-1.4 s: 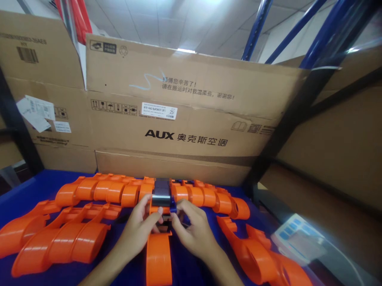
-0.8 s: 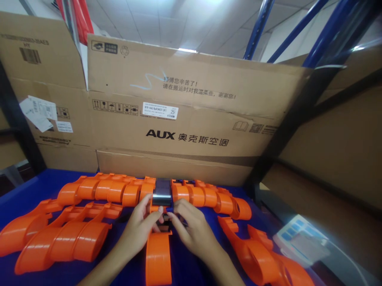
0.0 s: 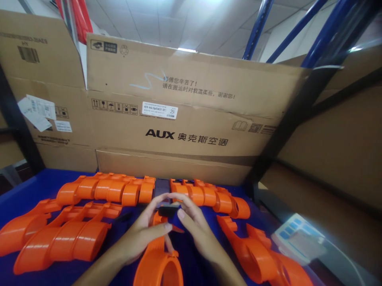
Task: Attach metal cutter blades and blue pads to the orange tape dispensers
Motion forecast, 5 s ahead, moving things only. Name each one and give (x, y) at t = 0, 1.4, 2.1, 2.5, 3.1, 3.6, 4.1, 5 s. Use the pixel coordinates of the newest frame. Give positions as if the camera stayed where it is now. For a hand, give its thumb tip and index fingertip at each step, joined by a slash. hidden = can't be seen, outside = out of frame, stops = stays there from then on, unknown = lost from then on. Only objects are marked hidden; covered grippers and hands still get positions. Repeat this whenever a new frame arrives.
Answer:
orange tape dispenser: (158, 254) (158, 245) (164, 266) (163, 247) (177, 225) (174, 224) (171, 219) (162, 207)
small blue side cap: (173, 207) (154, 203) (167, 227) (154, 208) (155, 211) (157, 212) (154, 219) (157, 226)
blue plastic cover pad: hidden hidden (191, 231) (178, 210) (187, 199) (180, 207) (180, 210) (169, 217)
left hand: (171, 224)/(170, 195) (157, 204)/(163, 200) (167, 225)/(175, 213) (158, 205)/(168, 196) (158, 209)/(154, 192) (161, 209)/(154, 191) (157, 219)/(151, 189) (158, 211)/(148, 195)
right hand: (178, 206)/(171, 194) (187, 228)/(180, 227) (192, 202)/(192, 201) (182, 200)/(176, 190) (185, 204)/(182, 189) (179, 212)/(175, 196) (177, 220)/(176, 193) (167, 228)/(172, 199)

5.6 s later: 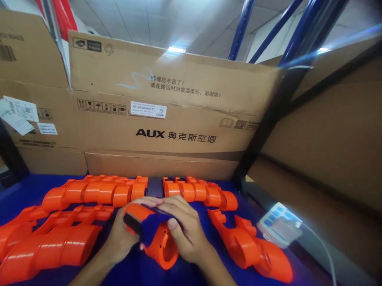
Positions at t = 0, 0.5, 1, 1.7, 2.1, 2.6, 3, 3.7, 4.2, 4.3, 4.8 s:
orange tape dispenser: (153, 232) (169, 204) (216, 225) (212, 229) (213, 231) (213, 231) (211, 230) (208, 228) (222, 232) (222, 233) (216, 235)
orange tape dispenser: (238, 242) (238, 242) (238, 242) (238, 242) (254, 251) (251, 242) (205, 230) (148, 232) stops
blue plastic cover pad: (160, 214) (159, 192) hidden hidden hidden hidden hidden hidden hidden hidden hidden
left hand: (153, 225)/(150, 202) (131, 194)/(146, 197) (134, 194)/(142, 196) (138, 198)/(145, 199) (140, 199)/(148, 201) (141, 198)/(147, 200) (157, 218)/(163, 202) (145, 201)/(149, 207) stops
right hand: (170, 224)/(157, 205) (179, 225)/(179, 199) (216, 223)/(225, 207) (227, 236)/(225, 223) (241, 247)/(244, 235) (245, 236)/(249, 225) (204, 243)/(217, 223) (212, 223)/(208, 213) (229, 224)/(223, 217) (230, 227)/(224, 219) (221, 232)/(219, 222)

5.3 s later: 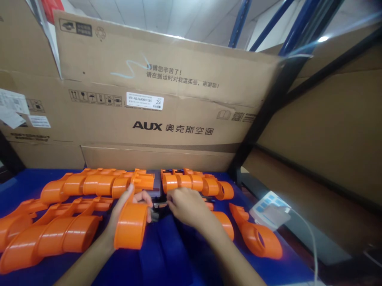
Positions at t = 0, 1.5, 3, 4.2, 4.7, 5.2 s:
orange tape dispenser: (132, 217) (148, 225) (147, 225) (137, 217) (138, 219) (138, 221)
metal cutter blade: hidden (172, 177) (159, 179) (143, 173) stops
left hand: (135, 183)/(149, 203) (149, 192)/(150, 194) (148, 187)/(154, 195) (135, 182)/(147, 199) unknown
right hand: (174, 199)/(173, 202) (174, 175)/(173, 180) (171, 183)/(160, 181) (172, 198)/(170, 198) (170, 194)/(174, 197) (164, 195)/(175, 196)

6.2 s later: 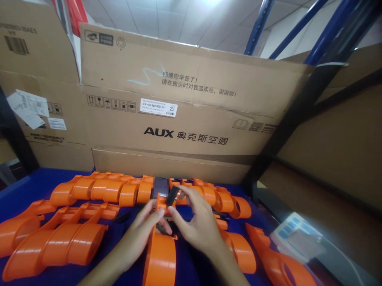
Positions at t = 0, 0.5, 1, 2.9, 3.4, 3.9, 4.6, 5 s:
orange tape dispenser: (161, 248) (161, 250) (158, 250) (153, 247) (153, 248) (153, 249) stops
black plastic blade guard: (173, 195) (180, 195) (168, 201) (159, 196) (158, 196) (159, 196) (157, 199) (158, 201)
small blue side cap: hidden hidden hidden hidden hidden (178, 215) (174, 198) (173, 206)
left hand: (164, 206)/(167, 209) (164, 208)/(168, 207) (162, 208)/(162, 203) (158, 205)/(157, 209) (158, 205)/(157, 211) (159, 206)/(158, 209) (162, 206)/(159, 203) (164, 209)/(161, 203)
right hand: (175, 205)/(177, 187) (180, 200)/(180, 193) (178, 207)/(172, 196) (174, 218)/(176, 217) (170, 219)/(175, 221) (177, 219)/(175, 217) (178, 202)/(182, 198) (173, 209)/(176, 203)

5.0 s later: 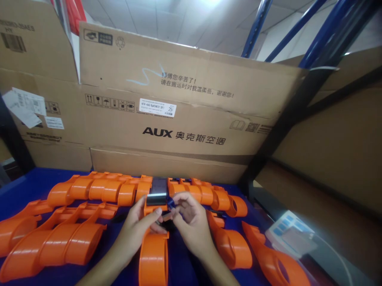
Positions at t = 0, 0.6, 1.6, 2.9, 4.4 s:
orange tape dispenser: (154, 248) (154, 249) (155, 249) (155, 258) (163, 256)
small blue side cap: (171, 205) (169, 208) (169, 208) (162, 213) (158, 212)
left hand: (163, 208)/(160, 202) (162, 207)/(160, 203) (163, 207)/(162, 203) (167, 216)/(167, 200) (162, 213)/(170, 205)
right hand: (171, 208)/(175, 202) (170, 208)/(174, 216) (170, 212)/(172, 219) (167, 208)/(173, 206) (183, 195)/(191, 210)

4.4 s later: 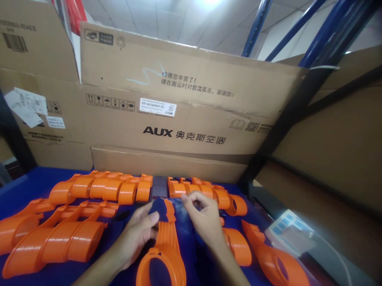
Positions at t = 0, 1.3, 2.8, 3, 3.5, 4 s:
orange tape dispenser: (163, 253) (173, 221) (161, 203) (161, 203) (160, 203) (176, 227)
small blue side cap: (158, 210) (154, 207) hidden hidden hidden (182, 236)
blue plastic cover pad: (184, 222) (178, 202) (168, 216) (168, 216) (167, 216) (189, 214)
left hand: (162, 211)/(170, 204) (159, 208)/(153, 189) (157, 211)/(147, 194) (156, 211)/(146, 195) (155, 211)/(145, 195) (165, 235)/(157, 192)
right hand: (183, 193)/(191, 208) (174, 205)/(173, 193) (163, 222)/(168, 201) (162, 223)/(169, 200) (162, 225)/(168, 202) (192, 224)/(181, 200)

